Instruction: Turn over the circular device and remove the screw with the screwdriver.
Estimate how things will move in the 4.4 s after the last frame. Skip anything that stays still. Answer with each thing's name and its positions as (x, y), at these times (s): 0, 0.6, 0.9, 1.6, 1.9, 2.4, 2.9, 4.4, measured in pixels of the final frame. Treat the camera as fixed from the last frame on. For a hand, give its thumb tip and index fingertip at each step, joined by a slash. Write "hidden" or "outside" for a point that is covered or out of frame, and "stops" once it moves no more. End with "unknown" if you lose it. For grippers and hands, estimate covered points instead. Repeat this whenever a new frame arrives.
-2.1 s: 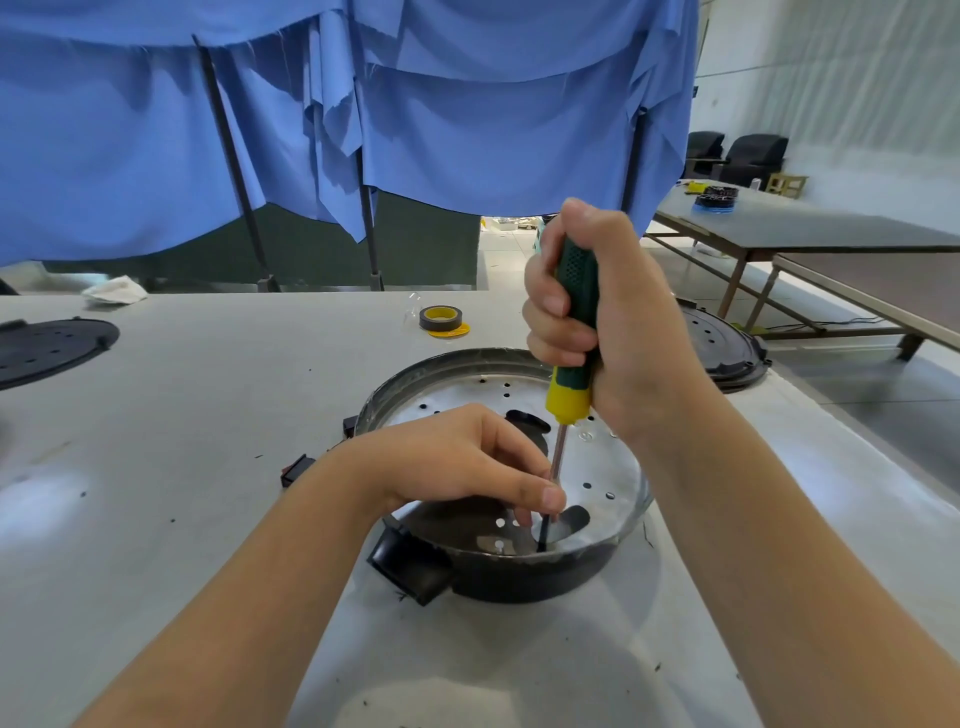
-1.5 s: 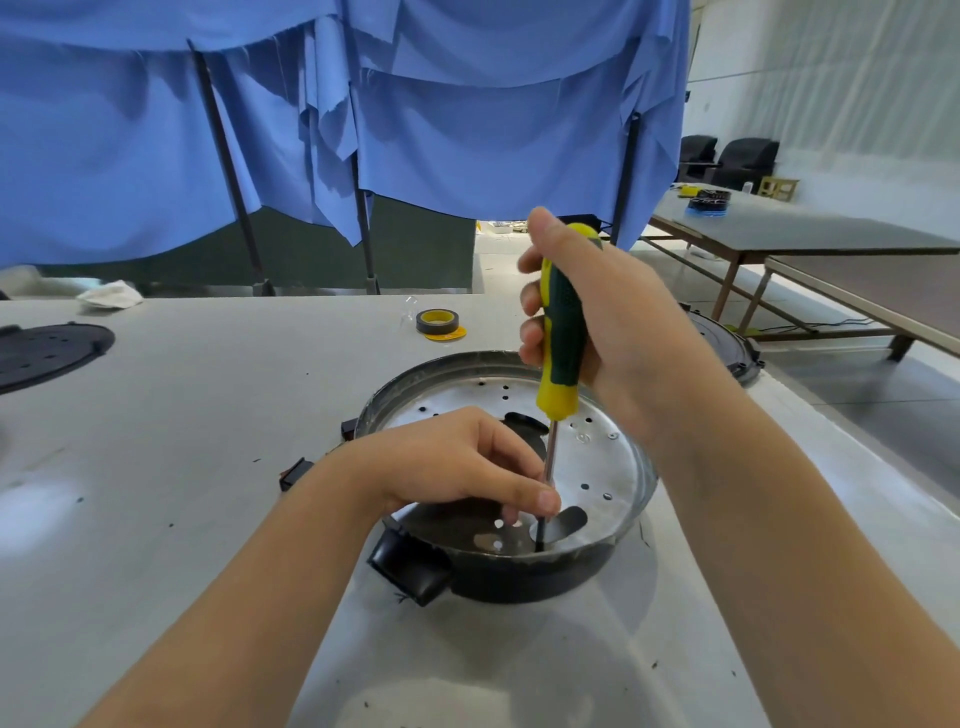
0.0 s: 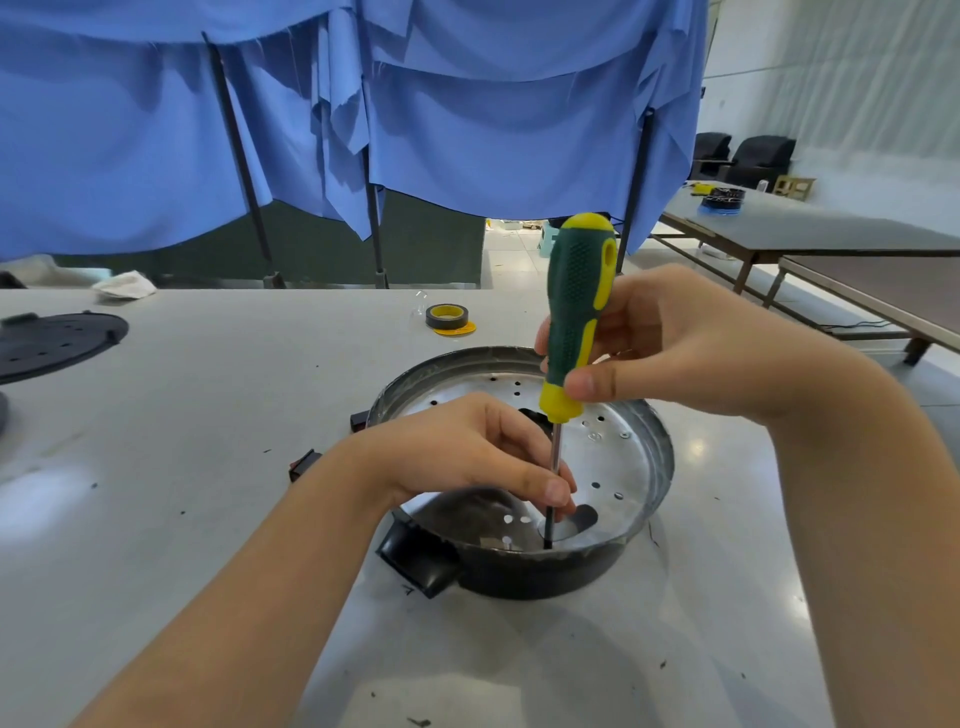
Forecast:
left hand: (561, 495)/(565, 495) (565, 473)/(590, 462) (566, 469)/(600, 457) (571, 484)/(579, 468) (571, 482)/(582, 464) (575, 477)/(589, 460) (567, 477)/(594, 467) (610, 408)/(615, 363)
right hand: (565, 393)/(534, 349) (573, 388)/(545, 341) (586, 394)/(526, 317) (572, 395)/(518, 334) (563, 396)/(524, 346) (574, 414)/(527, 364) (594, 401)/(532, 319) (582, 260)/(547, 239)

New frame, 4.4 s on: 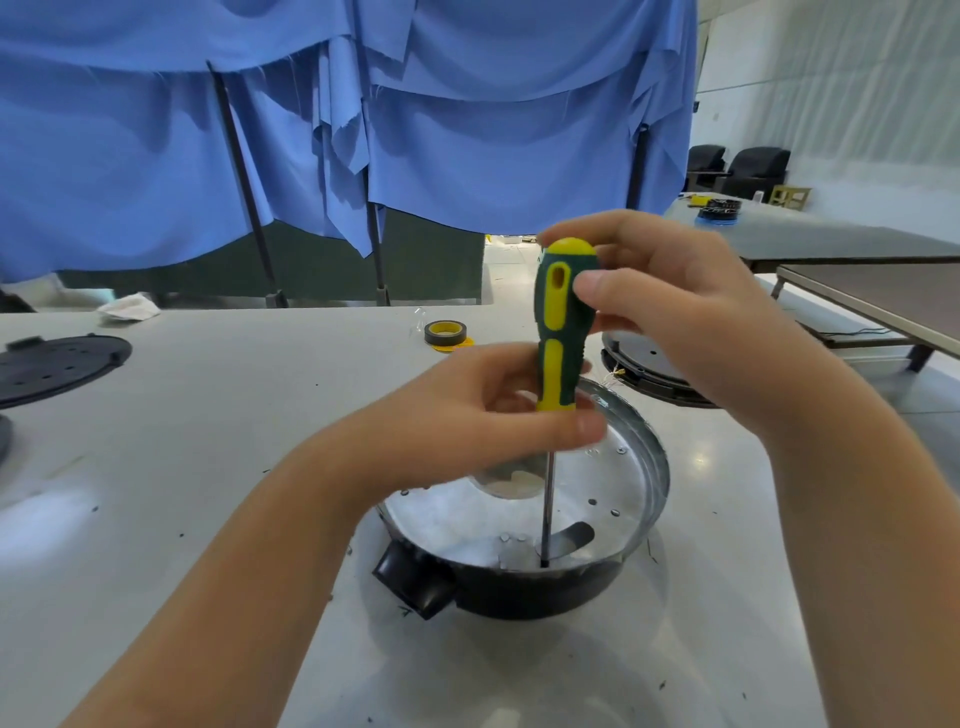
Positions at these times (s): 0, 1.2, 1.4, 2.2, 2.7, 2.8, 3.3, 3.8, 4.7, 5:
green and yellow screwdriver: (558, 390) (558, 394) (567, 394) (575, 387) (581, 392) (583, 391) (570, 390) (573, 393) (561, 392) (572, 391)
left hand: (600, 427)/(605, 382) (592, 375)/(584, 343) (582, 389)/(585, 346) (600, 391)/(588, 351) (596, 402)/(590, 356) (607, 409)/(589, 358) (602, 412)/(586, 370) (582, 395)/(590, 361) (607, 431)/(567, 372) (590, 427)/(599, 383)
right hand: (569, 283)/(535, 263) (559, 256)/(526, 237) (595, 255)/(542, 243) (560, 237)/(536, 210) (612, 253)/(545, 238) (564, 242)/(532, 235) (602, 265)/(542, 230) (595, 265)/(542, 223) (546, 267)/(525, 214) (595, 282)/(544, 214)

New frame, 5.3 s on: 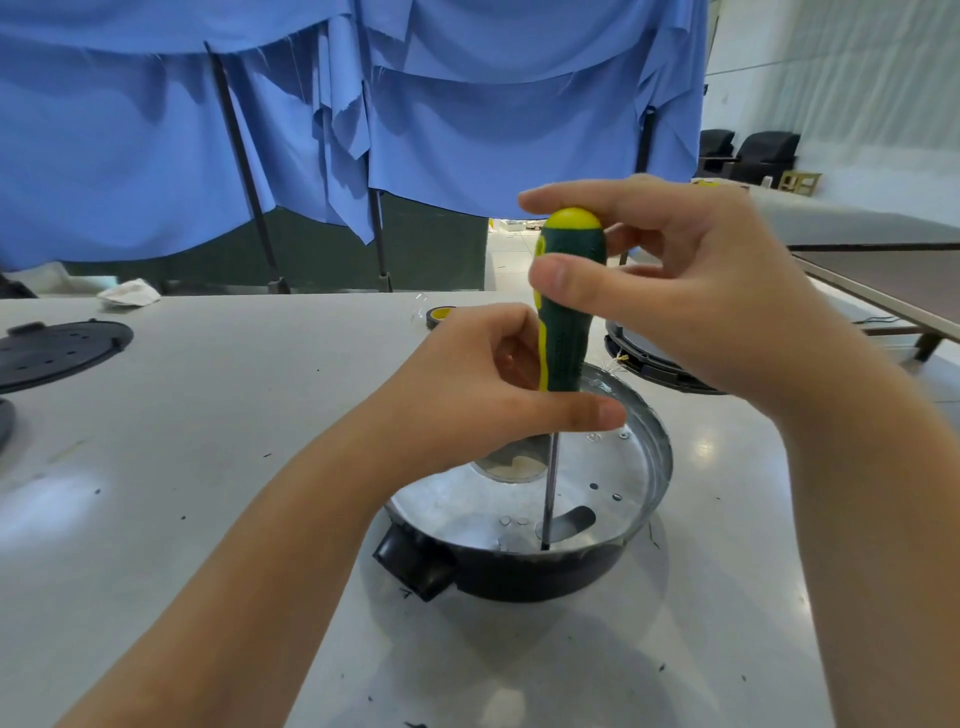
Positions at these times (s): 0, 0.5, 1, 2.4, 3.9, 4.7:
green and yellow screwdriver: (559, 372) (554, 372) (556, 372) (581, 369) (583, 365) (598, 361)
left hand: (630, 413)/(578, 371) (606, 423)/(575, 386) (595, 425)/(584, 384) (560, 543)/(564, 534) (554, 545)/(555, 551) (562, 529)/(551, 534)
right hand: (527, 262)/(514, 199) (554, 250)/(515, 204) (574, 259)/(521, 221) (536, 289)/(545, 254) (535, 283)/(547, 249) (553, 283)/(564, 249)

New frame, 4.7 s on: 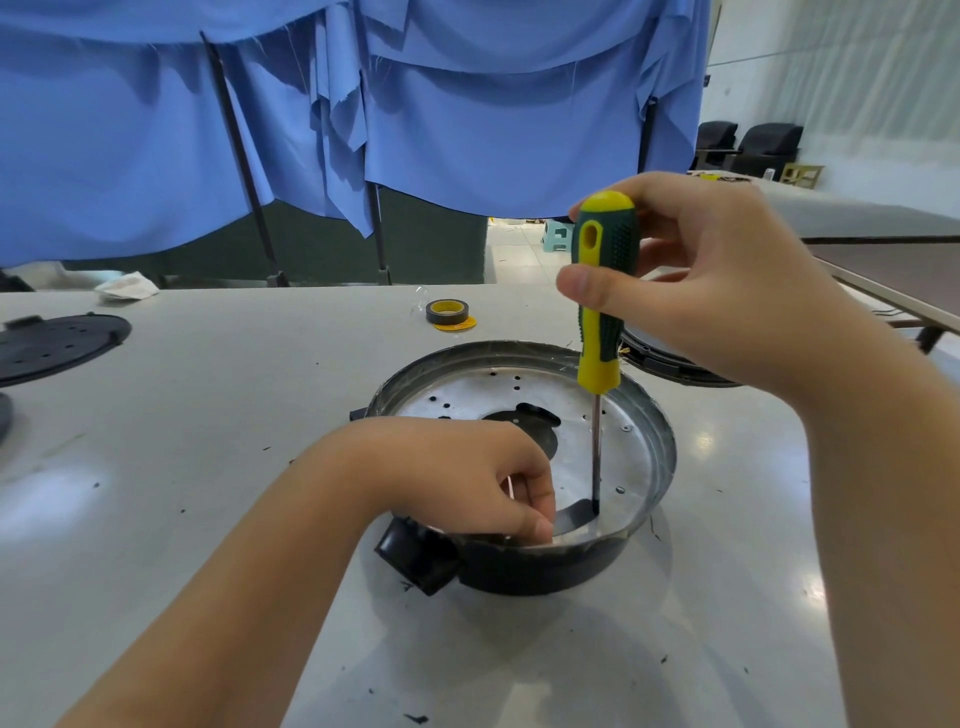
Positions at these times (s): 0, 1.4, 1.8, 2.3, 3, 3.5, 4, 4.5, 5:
green and yellow screwdriver: (600, 353) (559, 363) (536, 386) (532, 394) (573, 322) (525, 372) (541, 421) (573, 478) (566, 463)
round black device with metal plate: (519, 465) (519, 465) (519, 465) (519, 465) (519, 465) (515, 469) (506, 467) (501, 457) (493, 451)
long silver screw: (510, 488) (326, 518) (334, 548) (333, 546) hidden hidden hidden hidden (312, 526)
left hand: (564, 522)/(552, 527) (310, 484)/(329, 506) (338, 514)/(344, 514) (328, 537)/(334, 528) (364, 437)/(365, 431) (513, 566)/(454, 535) (494, 565)/(442, 548) (474, 531)/(441, 503) (514, 549)/(489, 541)
right hand: (555, 272)/(565, 238) (513, 282)/(522, 236) (482, 313)/(492, 265) (478, 323)/(486, 276) (531, 226)/(549, 178) (462, 399)/(429, 334) (495, 448)/(433, 369) (526, 533)/(486, 446) (511, 510)/(505, 458)

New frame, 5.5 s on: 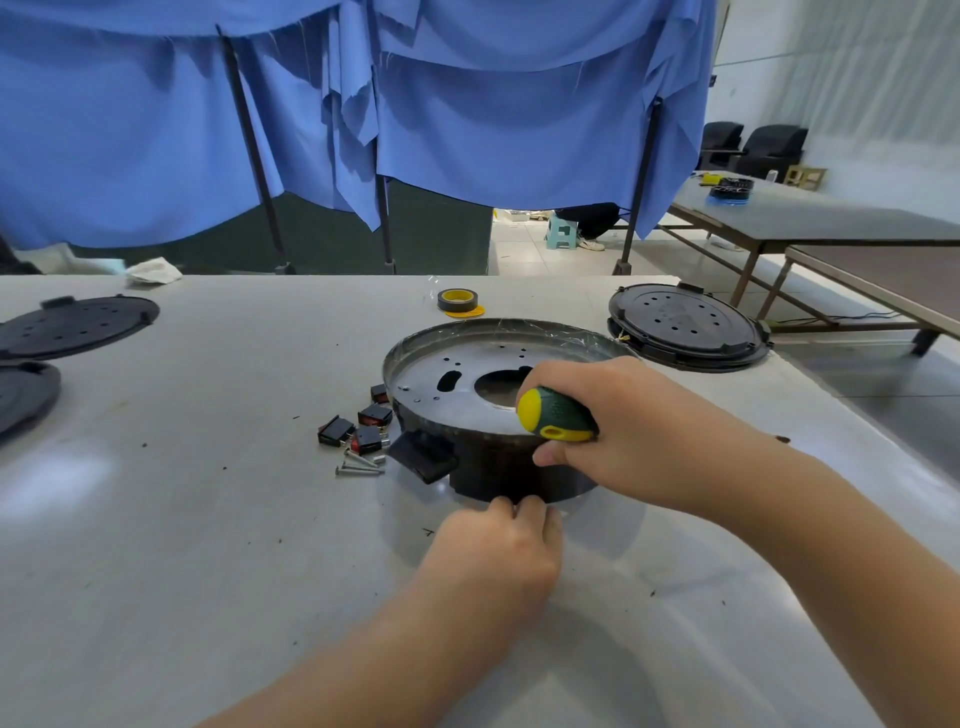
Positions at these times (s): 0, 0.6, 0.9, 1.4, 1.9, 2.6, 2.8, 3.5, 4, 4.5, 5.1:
green and yellow screwdriver: (570, 417) (577, 435) (581, 443) (574, 454) (527, 497) (506, 427) (552, 319) (632, 296) (617, 314) (637, 302) (626, 314)
round black device with metal plate: (513, 408) (513, 414) (517, 416) (518, 418) (532, 438) (539, 436) (541, 438) (540, 429) (522, 419) stops
left hand: (520, 522)/(518, 543) (496, 523)/(497, 526) (422, 479)/(417, 491) (377, 467)/(385, 473) (381, 432)/(388, 445) (430, 430)/(445, 422) (419, 409)/(429, 406) (646, 491)/(627, 496) (603, 485)/(594, 486) (618, 445)/(623, 437) (609, 449)/(634, 445)
right hand: (525, 458)/(527, 416) (535, 476)/(545, 438) (538, 490)/(555, 450) (531, 496)/(558, 460) (489, 513)/(519, 489) (440, 453)/(461, 431) (480, 326)/(484, 311) (582, 177)/(575, 186) (585, 211)/(579, 215) (621, 188)/(612, 191) (608, 207)/(604, 209)

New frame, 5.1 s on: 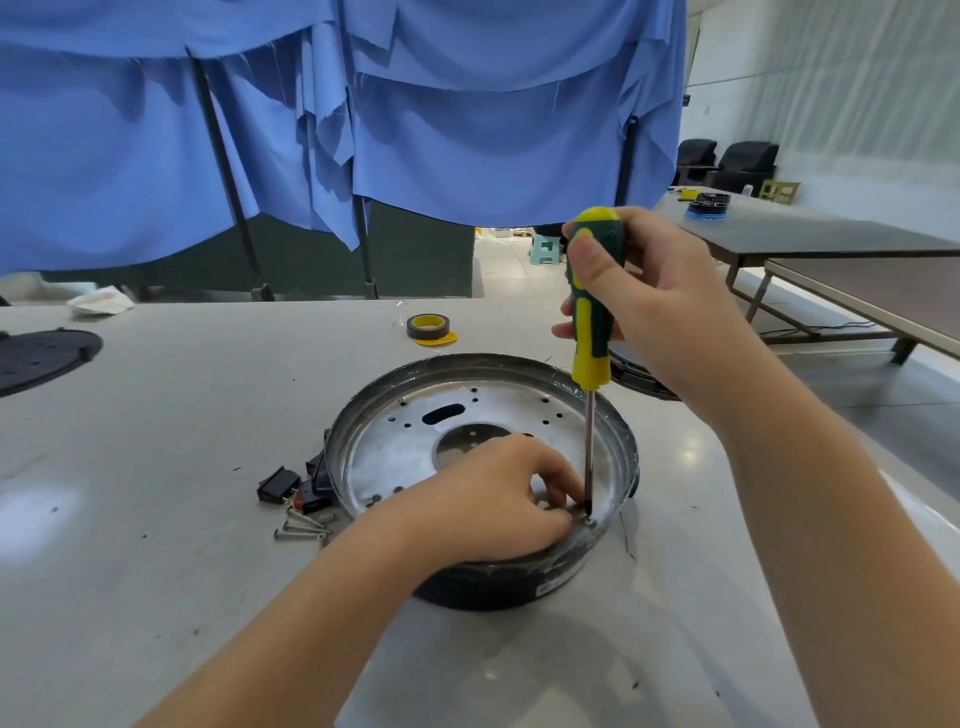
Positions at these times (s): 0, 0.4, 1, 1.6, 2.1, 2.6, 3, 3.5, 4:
left hand: (581, 507)/(608, 504) (580, 508)/(606, 501) (589, 515)/(602, 507) (604, 447)/(621, 426) (598, 441)/(621, 441) (598, 446)/(619, 447) (603, 448)/(618, 447) (600, 448)/(616, 445) (589, 443)/(614, 445)
right hand: (566, 237)/(564, 238) (527, 266)/(601, 253) (577, 274)/(540, 250) (609, 255)/(582, 242) (584, 243)/(586, 219) (608, 244)/(575, 203) (591, 265)/(564, 205) (561, 289)/(567, 200) (559, 309)/(558, 233)

